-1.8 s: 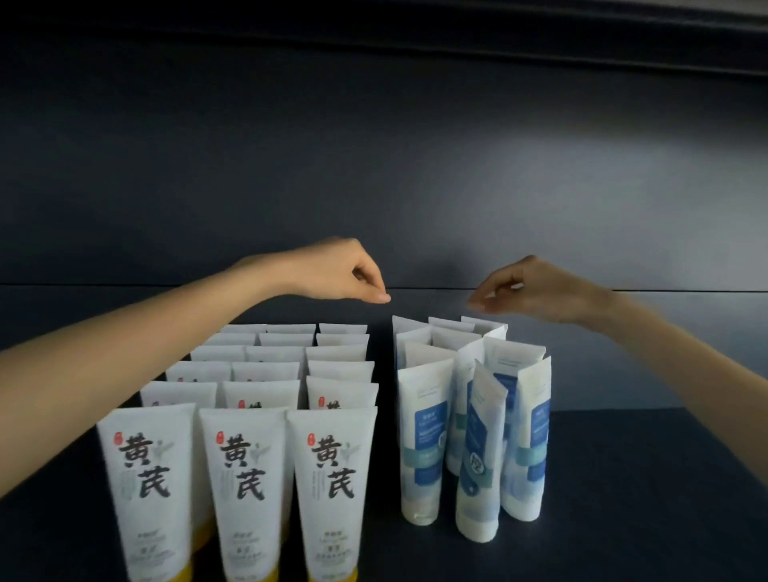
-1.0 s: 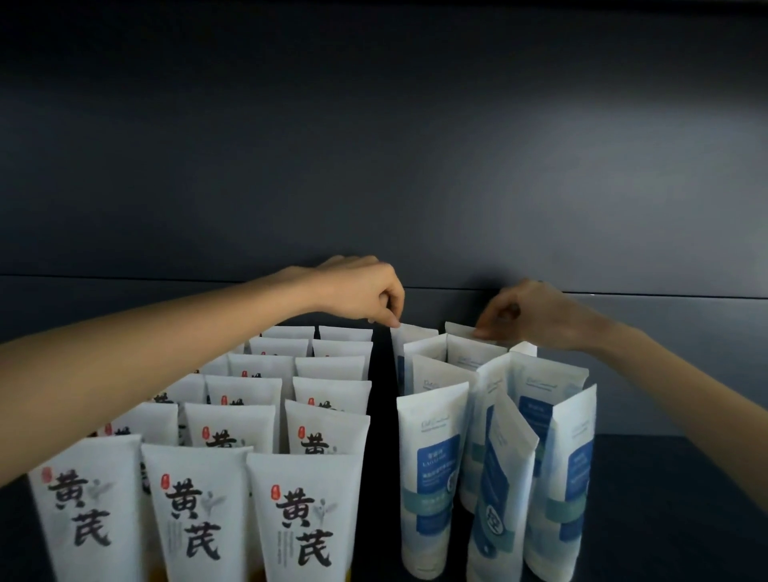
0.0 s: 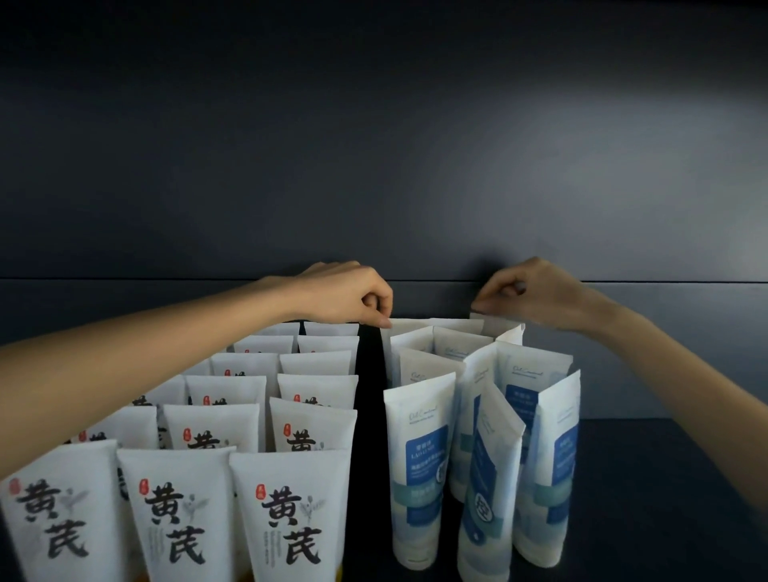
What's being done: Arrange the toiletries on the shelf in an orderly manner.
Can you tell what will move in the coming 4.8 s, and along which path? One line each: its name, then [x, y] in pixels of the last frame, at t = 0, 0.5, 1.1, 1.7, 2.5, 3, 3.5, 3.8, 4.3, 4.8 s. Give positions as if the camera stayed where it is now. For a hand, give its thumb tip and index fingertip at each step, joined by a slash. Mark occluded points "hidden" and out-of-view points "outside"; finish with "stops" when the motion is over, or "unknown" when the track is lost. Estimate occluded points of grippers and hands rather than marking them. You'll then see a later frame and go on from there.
white and blue tube: [409, 340] [409, 340] [409, 340] [409, 340] [409, 340] [416, 338] [393, 346] [392, 347] [394, 352] [409, 353]
white and blue tube: [402, 325] [400, 327] [402, 326] [403, 328] [422, 331] stops
left hand: [393, 320]/[379, 324] [391, 315]/[380, 318] [388, 314]/[378, 319] [387, 313]/[382, 322] [403, 308]/[387, 311] [420, 343]/[394, 343] [404, 340]/[384, 335] [399, 341]/[379, 336] [422, 342]/[411, 340] [450, 340]/[444, 341]
right hand: [471, 307]/[476, 308] [494, 321]/[507, 328] [519, 326]/[518, 329] [519, 322]/[517, 322] [522, 319]/[522, 320] [465, 336]/[469, 343] [456, 335]/[458, 336] [460, 336]/[460, 337] [503, 320]/[503, 323] [519, 339]/[523, 339]

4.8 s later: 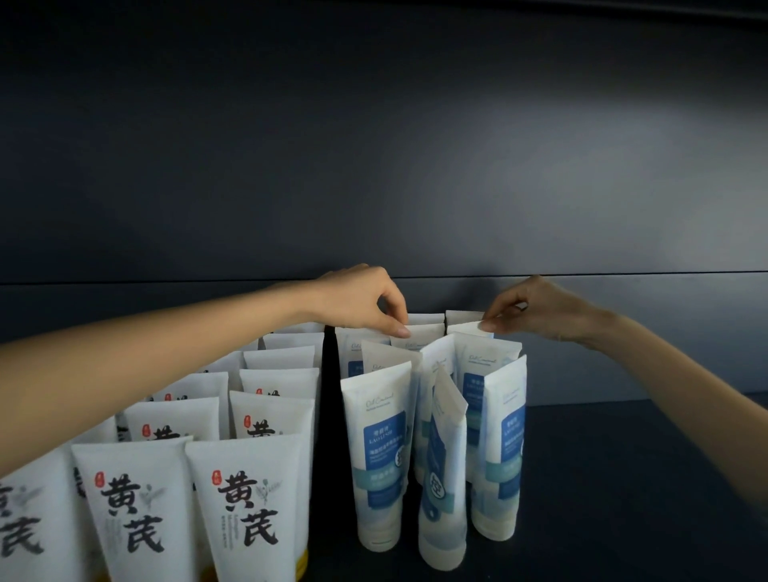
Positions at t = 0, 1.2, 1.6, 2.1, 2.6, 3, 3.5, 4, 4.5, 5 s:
white and blue tube: [388, 356] [388, 356] [388, 356] [388, 356] [388, 356] [387, 357] [366, 355] [361, 357] [353, 360] [354, 360]
white and blue tube: [436, 356] [436, 356] [436, 356] [436, 356] [436, 356] [434, 357] [424, 364] stops
left hand: [413, 333]/[407, 334] [421, 332]/[411, 333] [408, 313]/[406, 314] [412, 314]/[403, 319] [420, 308]/[414, 315] [397, 346]/[389, 349] [364, 353]/[346, 354] [357, 355]/[334, 356] [385, 349]/[369, 347] [408, 347]/[398, 350]
right hand: [479, 331]/[481, 330] [483, 312]/[489, 318] [487, 322]/[485, 321] [503, 325]/[492, 323] [486, 305]/[484, 306] [448, 337]/[436, 336] [418, 344]/[431, 345] [417, 345]/[432, 347] [435, 333]/[433, 327] [490, 355]/[494, 355]

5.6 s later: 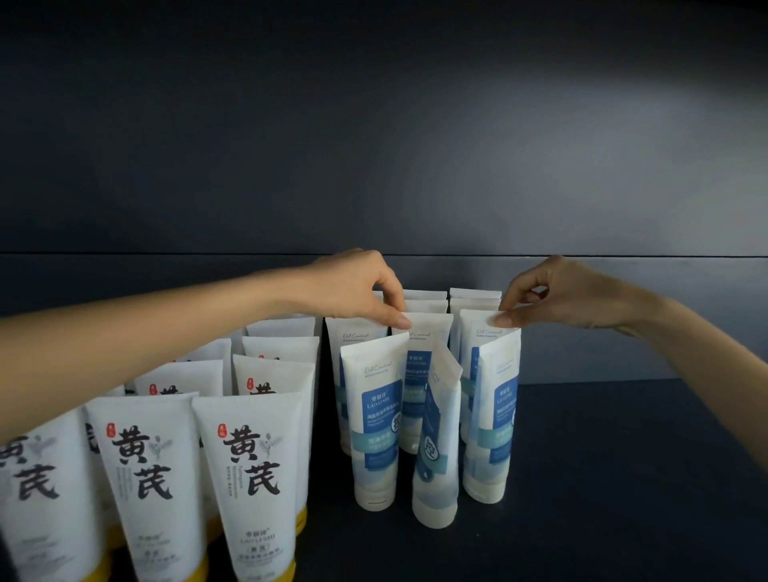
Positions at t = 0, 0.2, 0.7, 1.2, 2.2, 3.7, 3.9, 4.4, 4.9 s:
white and blue tube: [374, 421] [374, 421] [374, 421] [374, 421] [370, 404] stops
white and blue tube: [438, 433] [438, 433] [438, 433] [438, 433] [436, 433] [432, 408] stops
white and blue tube: [493, 416] [493, 416] [493, 416] [493, 416] [493, 416] [493, 416] [493, 416] [493, 417] [498, 401]
white and blue tube: [480, 331] [480, 331] [485, 331] [471, 373] stops
left hand: [414, 324]/[403, 326] [421, 320]/[409, 322] [424, 320]/[411, 323] [425, 283]/[406, 282] [376, 340]/[345, 334] [373, 342]/[352, 339] [411, 333]/[396, 329] [425, 337]/[414, 336] [428, 335]/[412, 339]
right hand: [490, 324]/[501, 324] [489, 321]/[497, 322] [496, 322]/[499, 322] [491, 299]/[484, 296] [421, 366]/[454, 366] [460, 334]/[465, 338] [465, 319]/[459, 325] [515, 342]/[514, 348] [521, 333]/[522, 337]

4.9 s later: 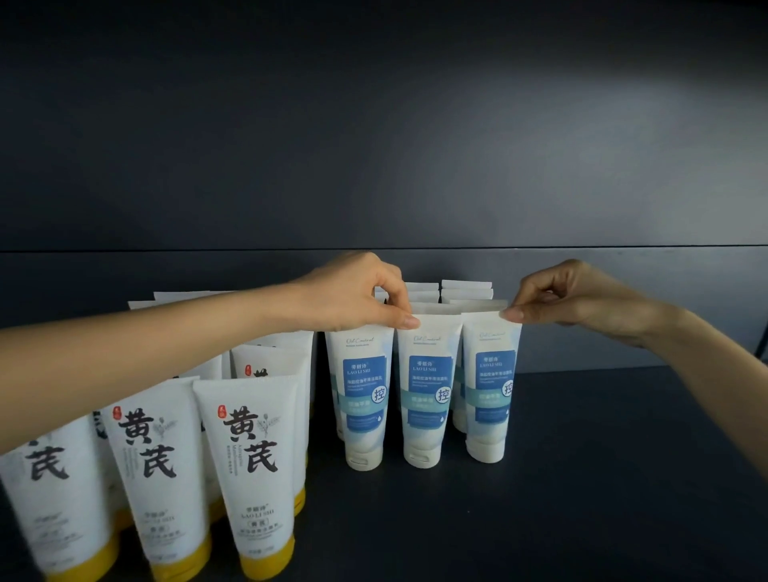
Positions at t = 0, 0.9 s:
left hand: [421, 324]/[405, 328] [418, 309]/[404, 311]
right hand: [509, 320]/[510, 325] [490, 299]/[492, 301]

